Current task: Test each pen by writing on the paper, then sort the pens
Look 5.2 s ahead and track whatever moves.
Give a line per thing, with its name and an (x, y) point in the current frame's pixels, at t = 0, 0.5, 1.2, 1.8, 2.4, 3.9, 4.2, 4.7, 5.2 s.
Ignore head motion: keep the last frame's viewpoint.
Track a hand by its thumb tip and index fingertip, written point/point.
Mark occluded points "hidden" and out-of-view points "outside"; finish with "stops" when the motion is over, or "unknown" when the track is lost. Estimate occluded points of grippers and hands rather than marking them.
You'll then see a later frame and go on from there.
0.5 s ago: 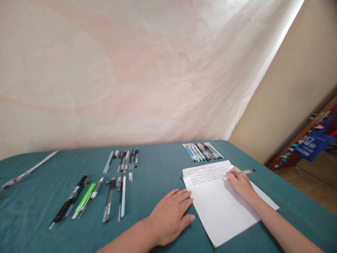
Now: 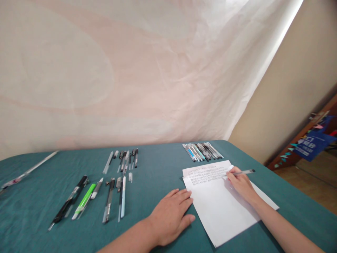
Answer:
clear gel pen: (240, 173) (240, 173) (244, 172) (126, 185) (135, 177) (181, 199) (178, 196) (178, 199) (177, 203)
clear pen cap: (131, 177) (131, 177) (131, 177) (131, 177) (143, 177) (165, 176) (166, 177) (169, 179) (169, 181)
right hand: (229, 174)/(231, 179) (230, 174)/(231, 179) (230, 171)/(232, 176) (135, 188)/(135, 177) (145, 183)/(145, 170) (178, 193)/(175, 191) (177, 191)/(173, 189) (177, 191)/(172, 190) (175, 193)/(171, 195)

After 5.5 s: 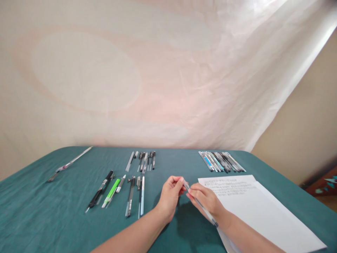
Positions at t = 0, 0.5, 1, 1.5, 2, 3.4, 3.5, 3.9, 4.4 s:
clear gel pen: (201, 204) (192, 189) (197, 161) (200, 158) (199, 162) stops
clear pen cap: (186, 185) (179, 180) (192, 154) hidden hidden hidden hidden hidden hidden
clear pen with black grip: (154, 160) (154, 160) (154, 160) (154, 160) (154, 160) (166, 167) (167, 168) (169, 170) (174, 173)
left hand: (183, 178)/(184, 182) (174, 175)/(173, 176) (176, 175)/(174, 175) (178, 178)/(178, 177) (175, 178)/(176, 177) (171, 178)/(174, 178) (171, 177)/(173, 177) (168, 177)/(168, 175) (170, 177)/(168, 175)
right hand: (191, 197)/(187, 197) (199, 193)/(194, 191) (203, 168)/(205, 170) (207, 163)/(207, 164) (186, 164)/(187, 163) (173, 181)/(167, 182) (175, 181)/(168, 182) (172, 175)/(172, 169) (179, 181)/(180, 181)

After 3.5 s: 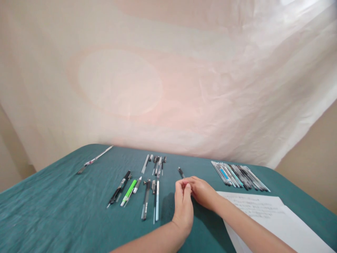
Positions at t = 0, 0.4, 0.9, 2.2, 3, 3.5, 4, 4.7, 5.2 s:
clear pen with black grip: (182, 174) (184, 176) (189, 180) (204, 181) (208, 181) (191, 176) (183, 175) (183, 175) (188, 174)
thin ink refill: hidden hidden (200, 198) (231, 152) (222, 158) (186, 166) hidden hidden hidden
left hand: (189, 185)/(190, 185) (185, 184)/(185, 182) (187, 184)/(184, 181) (202, 194)/(202, 189) (205, 195)/(205, 190) (199, 190)/(198, 188) (192, 187)/(193, 187) (192, 187)/(193, 186) (195, 188)/(196, 185)
right hand: (191, 189)/(183, 189) (187, 182)/(187, 176) (195, 189)/(196, 190) (226, 156)/(225, 157) (218, 163)/(217, 164) (190, 167)/(189, 170) (168, 164)/(165, 163) (174, 171)/(172, 174) (197, 179)/(194, 180)

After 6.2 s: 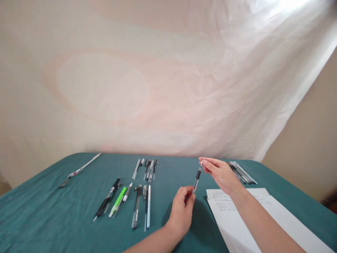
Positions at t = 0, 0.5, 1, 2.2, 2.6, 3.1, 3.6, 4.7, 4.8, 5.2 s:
clear pen with black grip: (197, 179) (197, 179) (198, 181) (198, 182) (198, 182) (199, 183) (200, 184) (272, 196) (278, 199) (286, 204)
left hand: (193, 196)/(196, 192) (193, 195)/(196, 191) (195, 197)/(198, 194) (199, 199)/(201, 194) (199, 199)/(201, 194) (199, 200)/(201, 195) (201, 202)/(203, 200) (226, 250)/(232, 230) stops
right hand: (204, 163)/(199, 159) (204, 165)/(199, 162) (203, 169)/(201, 170) (204, 166)/(197, 168) (203, 166)/(197, 168) (203, 167)/(197, 168) (200, 168)/(197, 171) (252, 197)/(251, 198) (259, 199)/(259, 201) (266, 201)/(266, 203)

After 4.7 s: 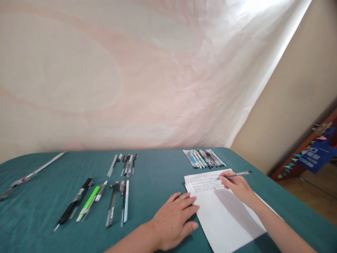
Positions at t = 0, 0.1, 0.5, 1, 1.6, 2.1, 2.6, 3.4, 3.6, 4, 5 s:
clear pen with black grip: (235, 175) (239, 177) (244, 180) (245, 180) (245, 181) (244, 181) (244, 181) (245, 180) (244, 180) (249, 181) (142, 157)
right hand: (221, 178)/(220, 179) (226, 179)/(225, 181) (230, 180)/(231, 181) (232, 180)/(234, 185) (232, 180)/(234, 185) (232, 180)/(234, 185) (233, 180)/(234, 185) (233, 181)/(234, 186) (233, 181)/(234, 185) (232, 178)/(233, 182) (137, 161)/(136, 154)

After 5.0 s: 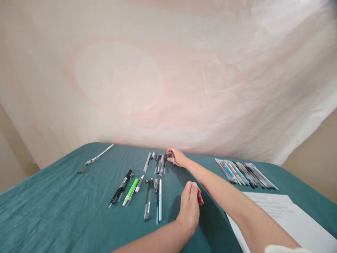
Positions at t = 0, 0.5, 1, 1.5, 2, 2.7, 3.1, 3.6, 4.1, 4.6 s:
clear pen with black grip: (173, 157) (208, 173) (227, 203) (230, 210) (230, 220) (227, 220) (226, 221) (226, 223) (222, 216) (210, 205)
pen cap with black clip: (168, 155) (195, 170) (210, 189) (205, 186) (207, 191) (211, 194) (211, 195) (211, 195) (206, 192) (196, 188)
left hand: (196, 184)/(199, 194) (195, 183)/(199, 186) (211, 191)/(205, 186) (206, 187)/(201, 181) (198, 181)/(197, 181) (203, 185)/(203, 187) (203, 185)/(203, 188) (205, 187)/(205, 188) (200, 182)/(200, 184) (190, 179)/(190, 180)
right hand: (169, 160)/(168, 153) (197, 175)/(196, 164) (213, 199)/(211, 187) (217, 204)/(210, 188) (217, 207)/(215, 203) (215, 207)/(212, 202) (213, 208)/(210, 204) (215, 209)/(210, 206) (210, 204)/(206, 200) (216, 213)/(216, 213)

